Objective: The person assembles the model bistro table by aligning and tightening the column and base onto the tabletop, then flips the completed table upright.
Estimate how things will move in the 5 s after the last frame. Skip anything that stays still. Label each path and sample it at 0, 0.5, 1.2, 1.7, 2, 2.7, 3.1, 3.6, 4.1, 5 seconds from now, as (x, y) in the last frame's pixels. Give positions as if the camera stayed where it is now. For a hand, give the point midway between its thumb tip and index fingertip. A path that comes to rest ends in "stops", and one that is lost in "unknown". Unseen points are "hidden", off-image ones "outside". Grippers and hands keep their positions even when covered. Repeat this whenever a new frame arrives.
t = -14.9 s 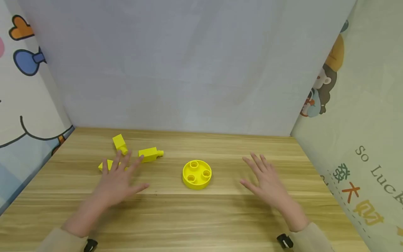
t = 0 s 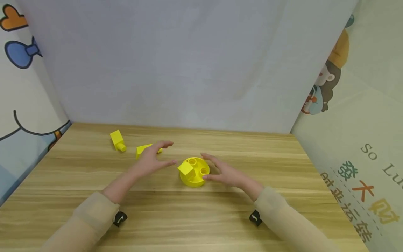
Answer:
yellow square table leg: (186, 170) (186, 170) (185, 169) (190, 171) (196, 173) (204, 172) (206, 170) (207, 167) stops
yellow square table leg: (144, 150) (144, 150) (147, 151) (149, 151) (151, 151) (166, 149) (176, 154) (180, 159) (184, 162) (183, 163)
left hand: (175, 151) (153, 144) (141, 151) (144, 149) (147, 147) (164, 144) (175, 149) (183, 154) (187, 157) (185, 158)
right hand: (200, 163) (191, 165) (184, 167) (189, 169) (196, 170) (203, 168) (205, 164) (208, 158) (205, 157) (206, 161)

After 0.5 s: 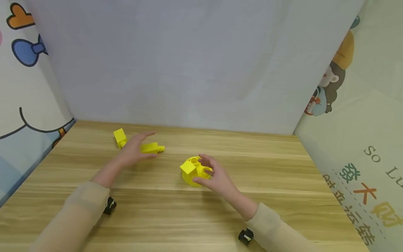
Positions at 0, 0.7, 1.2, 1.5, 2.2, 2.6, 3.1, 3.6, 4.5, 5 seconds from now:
yellow square table leg: (188, 169) (188, 168) (193, 171) (199, 173) (207, 172) (208, 170) (210, 166) stops
yellow square table leg: (151, 148) (150, 150) (153, 150) (155, 150) (170, 148) (180, 154) (184, 158) (187, 161) stops
left hand: (156, 143) (144, 150) (147, 148) (150, 146) (167, 143) (178, 148) (185, 153) (190, 156) (187, 157) (186, 157)
right hand: (194, 165) (186, 167) (191, 168) (198, 170) (206, 168) (208, 163) (210, 158) (208, 157) (208, 161) (208, 162)

